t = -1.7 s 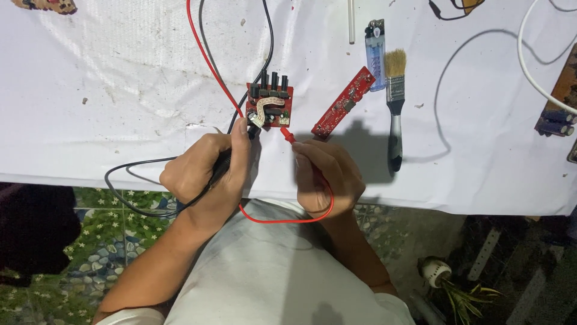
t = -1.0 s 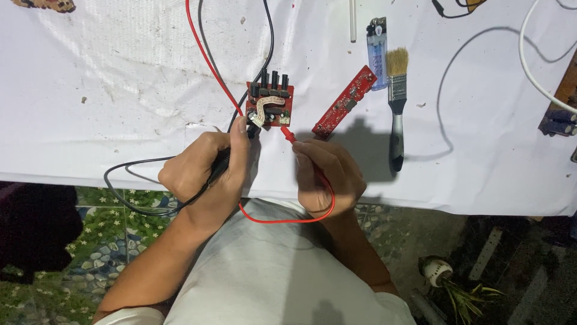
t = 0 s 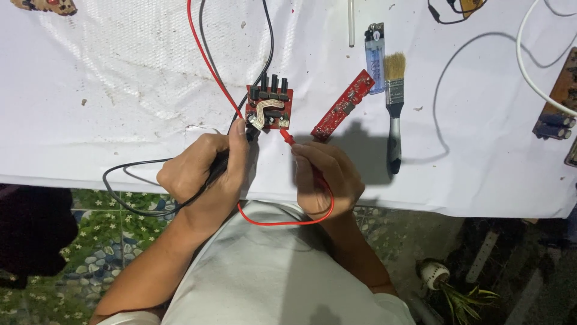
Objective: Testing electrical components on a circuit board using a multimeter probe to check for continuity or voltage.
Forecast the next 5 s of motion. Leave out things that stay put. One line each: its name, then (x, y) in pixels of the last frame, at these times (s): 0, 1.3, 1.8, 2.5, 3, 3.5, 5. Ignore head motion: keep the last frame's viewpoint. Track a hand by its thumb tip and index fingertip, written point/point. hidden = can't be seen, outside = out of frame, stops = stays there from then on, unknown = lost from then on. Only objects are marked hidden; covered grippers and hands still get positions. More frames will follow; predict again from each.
black multimeter probe: (222, 162) (220, 161) (220, 164) (221, 164) (220, 165) (220, 166) (223, 174)
square red circuit board with knobs: (269, 106) (269, 106) (269, 106) (269, 106) (269, 106) (269, 106) (254, 114)
left hand: (238, 124)/(236, 152) (234, 121)/(232, 151) (236, 124)/(234, 154) (237, 125)/(235, 155) (237, 128)/(234, 156) (237, 127)/(234, 156) (240, 135)/(239, 167)
right hand: (301, 156)/(296, 149) (301, 157)/(296, 150) (302, 158)/(295, 151) (302, 161)/(295, 152) (312, 164)/(303, 151) (311, 159)/(304, 151) (305, 159)/(296, 153)

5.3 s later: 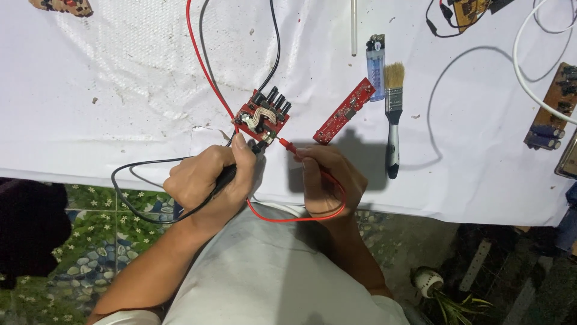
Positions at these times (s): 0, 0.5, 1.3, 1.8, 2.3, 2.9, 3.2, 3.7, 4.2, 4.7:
black multimeter probe: (229, 172) (227, 173) (228, 172) (229, 172) (228, 171) (224, 171) (218, 175) (214, 175) (213, 171) (220, 164)
red multimeter probe: (308, 162) (307, 161) (308, 160) (309, 160) (308, 159) (310, 161) (307, 163) (317, 152) (303, 160) (303, 160)
left hand: (236, 135)/(237, 171) (234, 138)/(240, 170) (241, 135)/(241, 169) (238, 135)/(239, 172) (233, 135)/(238, 170) (230, 132)/(235, 165) (219, 139)/(228, 170) (214, 137)/(221, 171) (215, 133)/(220, 168) (233, 126)/(234, 157)
right hand: (311, 159)/(303, 156) (311, 159)/(303, 156) (313, 158)/(302, 155) (312, 158)/(304, 153) (311, 156)/(304, 153) (314, 160)/(305, 152) (308, 162)/(302, 153) (318, 150)/(311, 141) (300, 163)/(296, 155) (304, 159)/(296, 153)

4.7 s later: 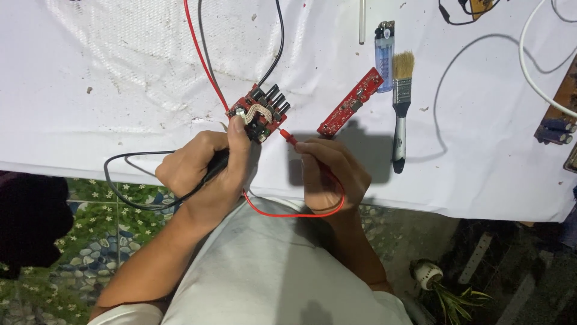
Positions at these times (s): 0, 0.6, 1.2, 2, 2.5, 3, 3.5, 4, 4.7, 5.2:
black multimeter probe: (221, 158) (222, 158) (222, 158) (220, 159) (181, 178) (161, 162) (158, 162) stops
red multimeter probe: (307, 154) (310, 153) (311, 152) (309, 152) (322, 150) (327, 135) (374, 115) (364, 112) (313, 157) (357, 136)
long narrow red circuit board: (350, 102) (350, 102) (350, 102) (350, 102) (350, 102) (350, 102) (347, 95) (342, 95) (292, 121) (323, 120)
left hand: (234, 119)/(235, 150) (240, 118)/(237, 151) (240, 118)/(239, 149) (234, 118)/(235, 152) (182, 134)/(183, 168) (170, 114)/(176, 145) (159, 115)/(170, 145) (158, 113)/(169, 146) stops
right hand: (309, 153)/(300, 147) (315, 152)/(307, 146) (311, 149)/(305, 144) (307, 151)/(302, 144) (325, 156)/(323, 144) (320, 146)/(314, 130) (325, 124)/(366, 96) (315, 122)/(359, 96) (301, 166)/(307, 156) (334, 149)/(354, 131)

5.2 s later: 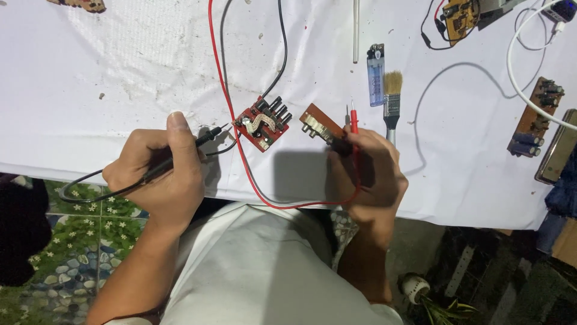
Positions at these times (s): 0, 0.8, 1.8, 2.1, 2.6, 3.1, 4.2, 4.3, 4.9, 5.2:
black multimeter probe: (170, 163) (167, 163) (167, 165) (166, 165) (167, 166) (166, 167) (235, 188) (235, 184) (263, 173) (227, 169)
red multimeter probe: (355, 144) (267, 105) (321, 151) (321, 157) (334, 138) (324, 144) (346, 187) (346, 185) (352, 184) (357, 163)
square red circuit board with knobs: (262, 124) (241, 111) (310, 74) stops
long narrow red circuit board: (326, 129) (343, 139) (308, 142) (299, 141) (293, 146) (293, 146) (293, 146) (293, 146) (293, 146) (306, 149)
left hand: (173, 117)/(180, 152) (169, 118)/(179, 152) (169, 120)/(177, 152) (169, 121)/(175, 152) (171, 121)/(177, 153) (171, 120)/(179, 149) (265, 155)/(259, 185) (262, 150)/(258, 179) (296, 142)/(282, 173) (250, 132)/(246, 161)
right hand: (335, 156)/(353, 139) (258, 117)/(248, 107) (290, 180)/(318, 150) (289, 187)/(315, 153) (307, 154)/(331, 135) (303, 158)/(321, 140) (357, 184)/(338, 181) (361, 184)/(340, 182) (369, 181)/(341, 180) (348, 179)/(337, 155)

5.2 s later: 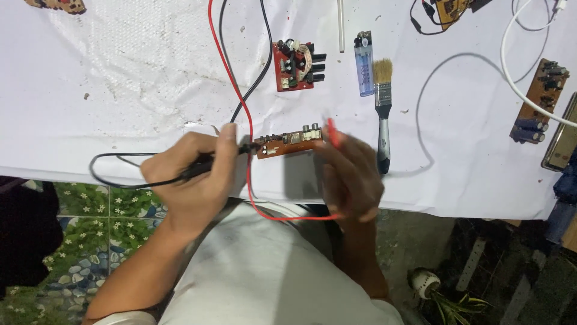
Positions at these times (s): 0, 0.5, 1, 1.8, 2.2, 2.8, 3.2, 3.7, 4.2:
black multimeter probe: (207, 163) (184, 172) (176, 172) (173, 174) (185, 174) (194, 170) (193, 168) (190, 175) (197, 171)
red multimeter probe: (339, 153) (334, 144) (334, 160) (325, 120) (325, 149) (291, 183) (293, 174) (293, 170) (295, 168)
long narrow red circuit board: (290, 142) (286, 141) (287, 142) (290, 129) (275, 138) stops
left hand: (230, 125)/(227, 155) (198, 128)/(204, 157) (185, 126)/(194, 154) (189, 135)/(187, 167) (203, 137)/(199, 163) (216, 136)/(212, 164) (212, 132)/(208, 163) (209, 141)/(203, 169) (216, 136)/(214, 162)
right hand: (330, 170)/(319, 146) (318, 150)/(313, 141) (314, 164)/(313, 159) (276, 158)/(308, 119) (292, 160)/(312, 149) (285, 182)/(285, 176) (289, 172)/(284, 163) (291, 166)/(284, 161) (292, 166)/(287, 161)

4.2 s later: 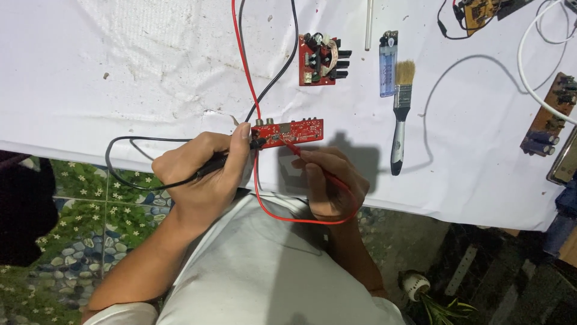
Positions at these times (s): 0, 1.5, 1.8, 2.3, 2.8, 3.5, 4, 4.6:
black multimeter probe: (218, 162) (260, 148) (262, 149) (270, 149) (264, 150) (261, 152) (260, 153) (267, 163)
red multimeter probe: (315, 165) (343, 166) (344, 164) (349, 164) (350, 163) (348, 163) (347, 164) (344, 174)
left hand: (240, 127)/(235, 154) (284, 117)/(269, 152) (288, 116)/(273, 153) (308, 122)/(290, 143) (294, 120)/(270, 150) (290, 120)/(270, 152) (290, 123)/(266, 154) (302, 144)/(277, 162)
right hand: (312, 163)/(307, 157) (345, 161)/(337, 156) (343, 159)/(337, 152) (349, 159)/(342, 152) (352, 159)/(343, 153) (347, 157)/(339, 153) (348, 161)/(338, 150) (340, 168)/(331, 156)

